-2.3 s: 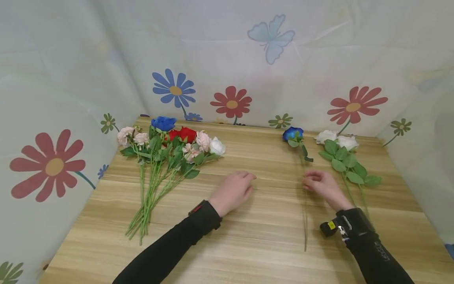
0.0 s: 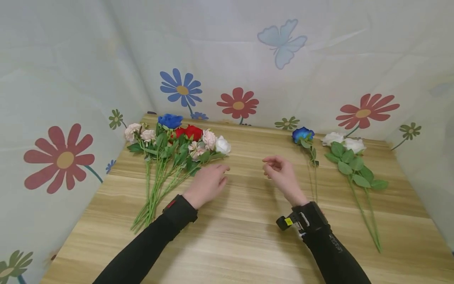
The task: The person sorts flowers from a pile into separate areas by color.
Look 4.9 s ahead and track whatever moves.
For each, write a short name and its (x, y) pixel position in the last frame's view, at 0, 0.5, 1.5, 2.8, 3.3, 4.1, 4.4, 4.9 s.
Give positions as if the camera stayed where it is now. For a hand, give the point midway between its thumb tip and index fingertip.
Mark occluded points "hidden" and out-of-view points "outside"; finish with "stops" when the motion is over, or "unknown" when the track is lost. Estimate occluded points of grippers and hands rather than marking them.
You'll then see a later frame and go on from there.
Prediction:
pale pink flower sprig: (185, 164) (185, 164) (185, 164) (185, 164) (185, 156) (181, 148) (188, 146) (206, 140)
left hand: (232, 173) (202, 173) (172, 186) (174, 184) (178, 180) (184, 173) (191, 171) (211, 167)
right hand: (266, 163) (243, 167) (225, 172) (227, 174) (227, 175) (229, 177) (231, 177) (236, 182)

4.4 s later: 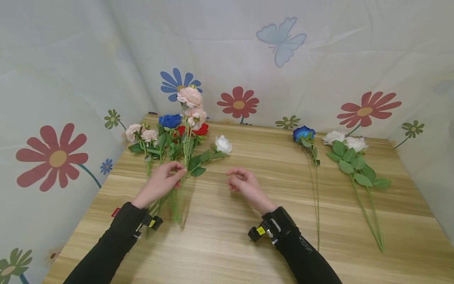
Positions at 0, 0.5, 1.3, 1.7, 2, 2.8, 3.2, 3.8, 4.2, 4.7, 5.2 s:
pale pink flower sprig: (188, 144) (206, 139) (218, 143) (230, 145) (239, 149) (266, 162) (272, 164) (271, 164) stops
left hand: (191, 170) (211, 166) (229, 166) (233, 166) (233, 169) (230, 173) (230, 174) (230, 176) (230, 177) (229, 177) (220, 180)
right hand: (232, 176) (236, 181) (227, 188) (233, 187) (243, 190) (271, 195) (277, 195) (279, 194) (276, 193) (275, 193) (266, 182)

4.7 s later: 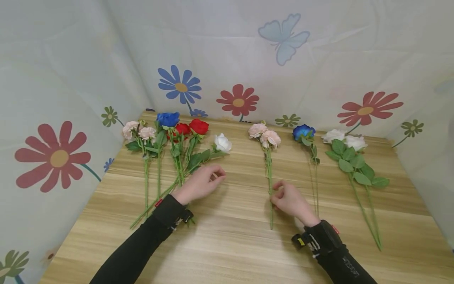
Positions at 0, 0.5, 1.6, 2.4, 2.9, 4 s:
solid blue rose with thick stem: (176, 149) (176, 149) (176, 149) (176, 149) (174, 151) (166, 149)
left hand: (229, 176) (220, 179) (191, 189) (187, 193) (183, 195) (163, 184)
right hand: (274, 192) (266, 182) (234, 183) (226, 187) stops

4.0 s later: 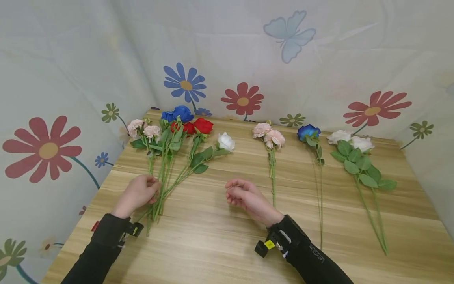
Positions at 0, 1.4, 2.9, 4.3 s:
solid blue rose with thick stem: (170, 148) (207, 134) (262, 143) (326, 156)
left hand: (166, 183) (203, 177) (250, 191) (230, 184)
right hand: (230, 189) (242, 177) (253, 169) (321, 179)

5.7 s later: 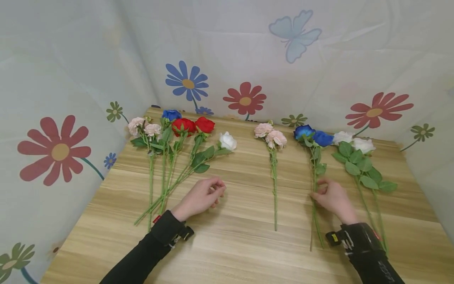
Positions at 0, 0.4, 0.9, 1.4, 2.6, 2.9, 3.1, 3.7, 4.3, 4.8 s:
left hand: (229, 187) (229, 188) (229, 184) (226, 180) (174, 186) (174, 194) (173, 194) (172, 188) (176, 187) (178, 185)
right hand: (314, 187) (311, 186) (316, 180) (297, 173) (226, 171) (220, 174) (220, 175) (219, 177) (221, 177) (224, 177)

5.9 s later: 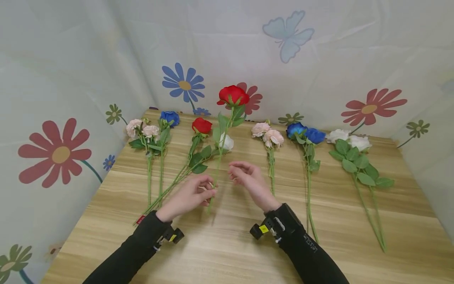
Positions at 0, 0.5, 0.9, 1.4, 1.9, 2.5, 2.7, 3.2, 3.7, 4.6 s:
large red rose: (224, 137) (237, 145) (241, 147) (245, 147) (241, 153) (239, 155) (236, 156) (225, 161) stops
small red rose: (192, 151) (192, 151) (192, 151) (192, 151) (191, 152) (186, 150) (175, 149) (169, 148) (169, 148) (167, 145)
white rose with leaves: (197, 163) (197, 163) (197, 163) (197, 163) (197, 162) (196, 161) (188, 156) (181, 156) (181, 155) (179, 144)
left hand: (220, 188) (230, 193) (229, 193) (198, 172) (189, 174) (184, 174) (179, 172) (173, 172) (174, 174) (173, 168)
right hand: (233, 166) (232, 168) (233, 168) (236, 169) (237, 173) (236, 176) (234, 178) (227, 181) (230, 176) (236, 177)

